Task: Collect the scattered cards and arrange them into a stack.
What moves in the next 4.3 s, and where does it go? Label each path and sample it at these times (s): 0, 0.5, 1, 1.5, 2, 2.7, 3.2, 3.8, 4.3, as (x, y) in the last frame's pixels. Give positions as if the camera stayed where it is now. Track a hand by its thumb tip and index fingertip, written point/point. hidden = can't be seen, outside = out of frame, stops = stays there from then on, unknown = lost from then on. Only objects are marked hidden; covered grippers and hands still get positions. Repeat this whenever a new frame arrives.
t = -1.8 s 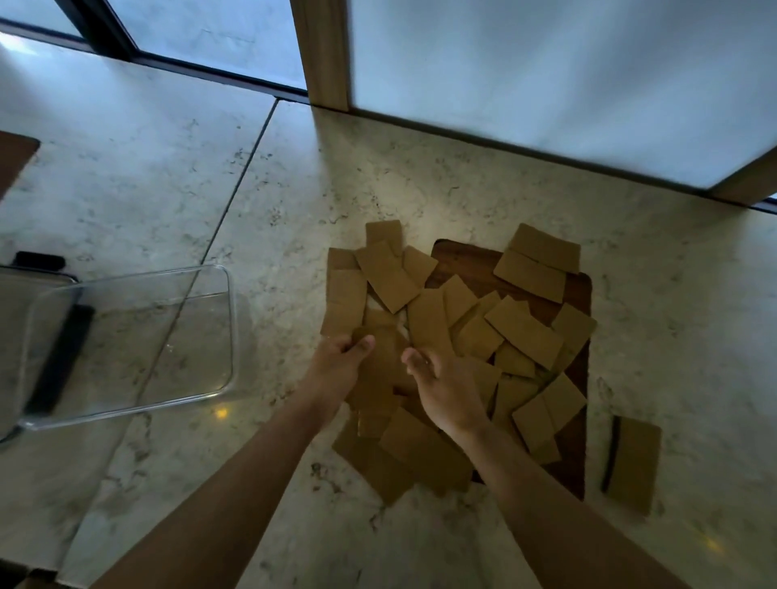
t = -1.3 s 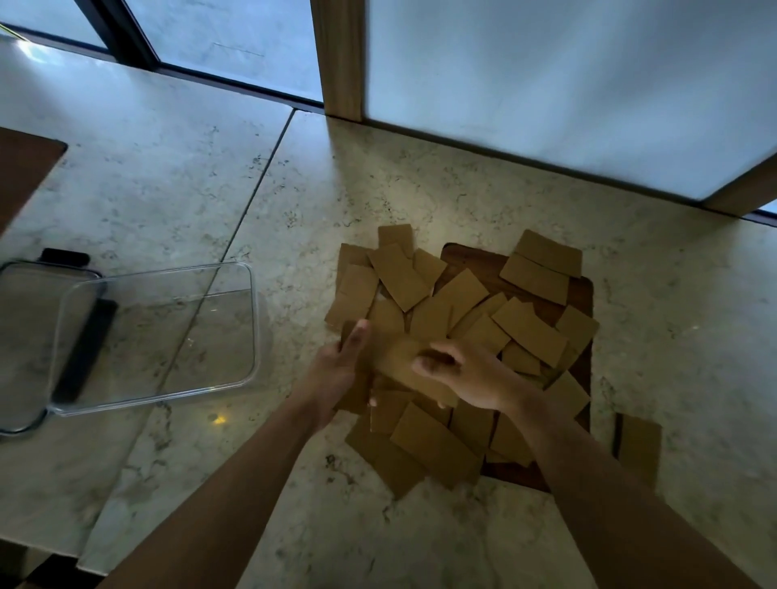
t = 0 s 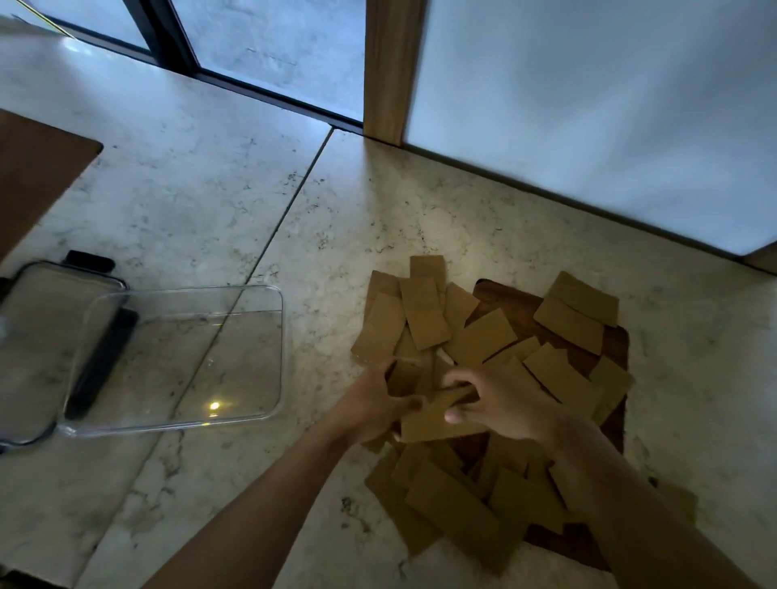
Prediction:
stack of brown cardboard cards: (407, 395) (374, 385) (380, 368) (345, 386) (364, 364) (368, 343) (344, 367) (389, 318) (513, 311)
left hand: (426, 399)/(416, 376) (367, 395)/(380, 354) (409, 347)/(393, 330) (357, 399)/(375, 364) (387, 334)/(374, 323) (382, 321)/(368, 307) (363, 334)/(350, 319) (420, 310)/(405, 304) (543, 281)/(529, 276)
right hand: (442, 412)/(437, 375) (418, 304)/(440, 294) (416, 378)/(409, 372) (375, 335)/(377, 331) (389, 323)/(390, 311) (393, 298)/(394, 314) (371, 326)/(374, 253) (424, 320)/(420, 323) (564, 330)/(585, 318)

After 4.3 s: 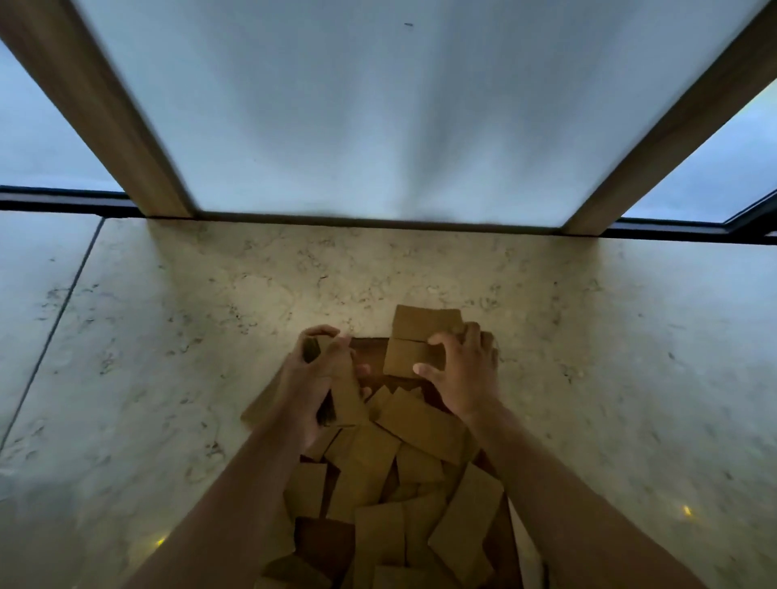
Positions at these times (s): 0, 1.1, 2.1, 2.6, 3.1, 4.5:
stack of brown cardboard cards: (334, 380) (370, 367) (399, 492) (369, 584) outside outside
left hand: (352, 337)/(344, 332) (387, 359)/(390, 342) (432, 454)/(410, 424) (405, 571)/(391, 506) outside/(364, 555) (268, 573)/(271, 543)
right hand: (415, 365)/(434, 343) (423, 344)/(434, 308) (550, 394)/(562, 372) (462, 533)/(491, 484) (451, 535)/(464, 519) (430, 486)/(448, 471)

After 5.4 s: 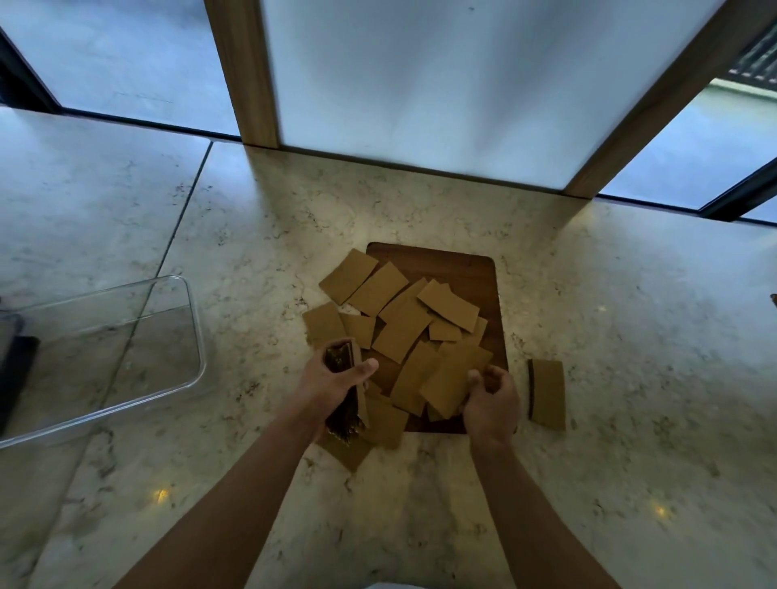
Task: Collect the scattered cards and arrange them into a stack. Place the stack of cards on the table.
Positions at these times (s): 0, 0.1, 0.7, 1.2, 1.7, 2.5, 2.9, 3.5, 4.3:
stack of brown cardboard cards: (347, 389) (358, 382) (301, 312) (342, 317) (460, 382) (485, 461) (480, 455) (575, 387) (556, 386)
left hand: (376, 360)/(354, 347) (391, 355)/(370, 345) (316, 288)/(299, 280) (355, 295)/(351, 294) (443, 351)/(428, 322) (457, 426)/(456, 409) (461, 429)/(470, 425) (510, 350)/(529, 385) (539, 327)/(548, 363)
right hand: (472, 369)/(484, 368) (429, 353)/(434, 347) (337, 276)/(377, 251) (343, 299)/(345, 264) (455, 415)/(468, 377) (523, 444)/(517, 437) (478, 486)/(481, 436) (579, 385)/(566, 390) (570, 372)/(568, 384)

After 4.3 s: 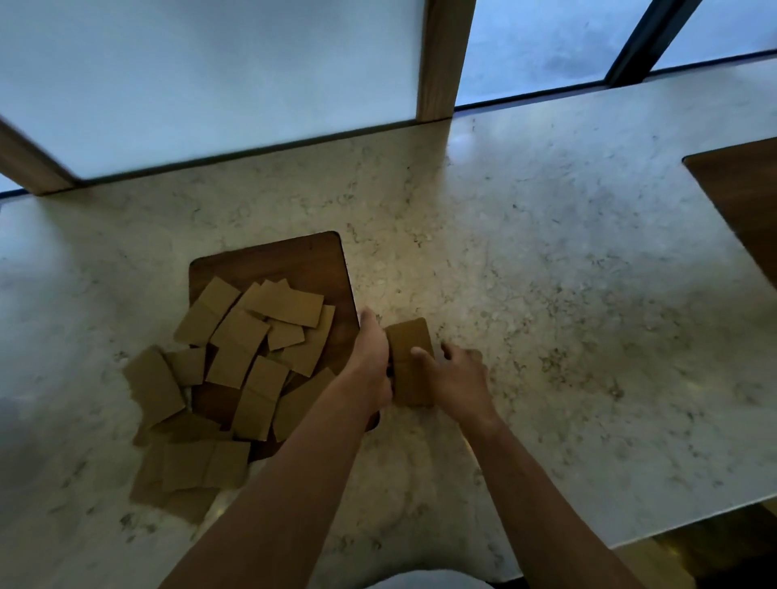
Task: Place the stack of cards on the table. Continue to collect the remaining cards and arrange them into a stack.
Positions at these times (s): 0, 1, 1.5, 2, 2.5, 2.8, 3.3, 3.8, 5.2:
stack of brown cardboard cards: hidden hidden hidden (229, 456) (164, 405) (199, 380) (191, 421) (146, 394) (179, 337)
left hand: (366, 305)/(404, 335) (340, 400)/(355, 412) (179, 437)/(193, 443) (251, 434)/(273, 400) (177, 398)/(172, 379) (202, 363)/(214, 383) (206, 404)/(226, 393) (126, 404)/(170, 355) (193, 325)/(190, 310)
right hand: (412, 345)/(436, 349) (426, 436)/(420, 441) (275, 404)/(344, 358) (237, 439)/(244, 400) (264, 408)/(282, 393) (229, 417)/(284, 394) (210, 402)/(212, 377) (221, 358)/(249, 319) (276, 306)/(297, 287)

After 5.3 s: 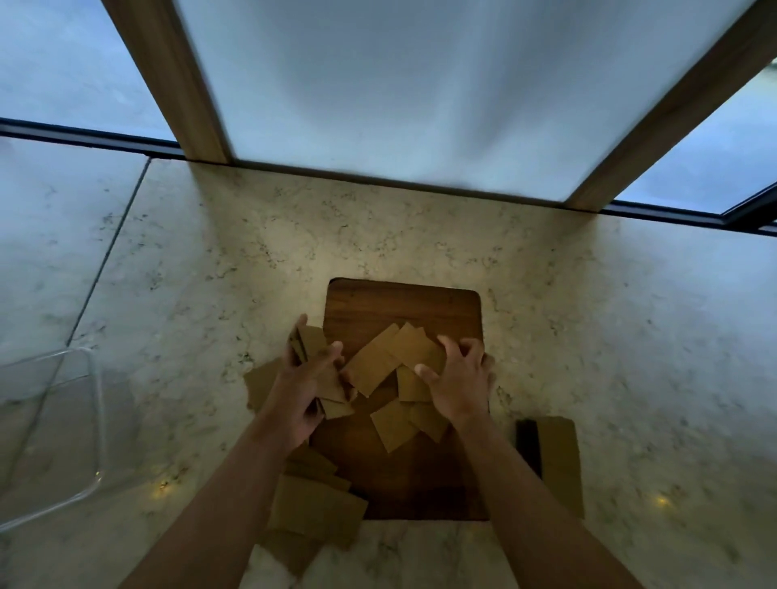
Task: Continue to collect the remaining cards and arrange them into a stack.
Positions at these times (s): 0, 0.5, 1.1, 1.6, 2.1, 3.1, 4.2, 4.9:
stack of brown cardboard cards: (322, 370) (355, 418) (307, 399) (305, 400) (324, 402) (345, 457) (324, 470) (200, 508)
left hand: (346, 348)/(319, 316) (387, 427)/(379, 398) (314, 395)/(313, 372) (311, 397)/(307, 382) (336, 405)/(349, 381) (349, 437)/(356, 402) (319, 436)/(347, 438) (206, 499)/(251, 465)
right hand: (417, 367)/(440, 342) (390, 377)/(394, 349) (376, 362)/(406, 322) (389, 339)/(400, 308) (340, 392)/(369, 400) (420, 423)/(480, 415) (350, 421)/(349, 407) (243, 478)/(235, 473)

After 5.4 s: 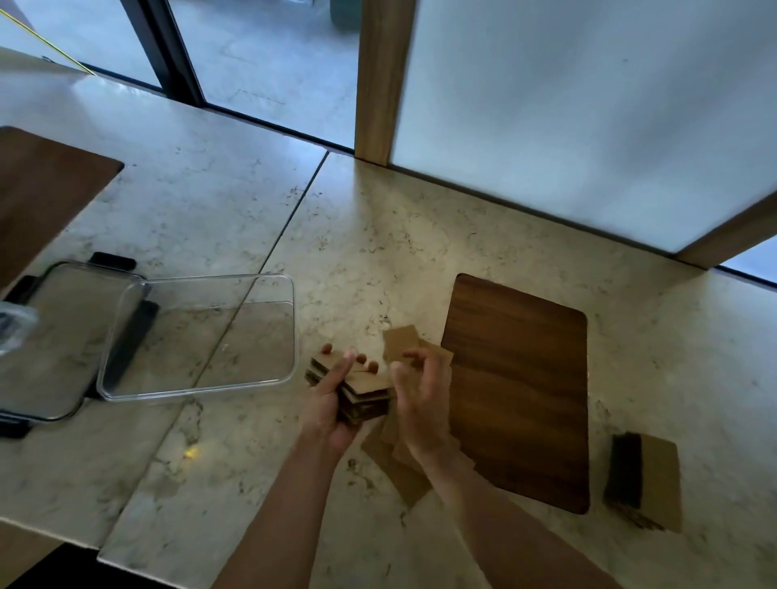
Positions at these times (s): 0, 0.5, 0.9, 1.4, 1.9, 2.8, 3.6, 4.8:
stack of brown cardboard cards: (352, 387) (356, 385) (354, 389) (357, 402) (342, 436) (328, 442) (403, 445) (515, 398)
left hand: (357, 357)/(347, 341) (378, 351)/(356, 341) (366, 380)/(368, 365) (371, 393)/(377, 388) (361, 415)/(364, 418) (344, 418)/(335, 416) (415, 414)/(411, 412) (489, 364)/(486, 358)
right hand: (399, 360)/(402, 353) (420, 345)/(419, 342) (416, 364)/(429, 345) (432, 383)/(428, 414) (419, 467)/(434, 417) (419, 422)/(441, 397) (437, 409)/(428, 410) (546, 388)/(546, 380)

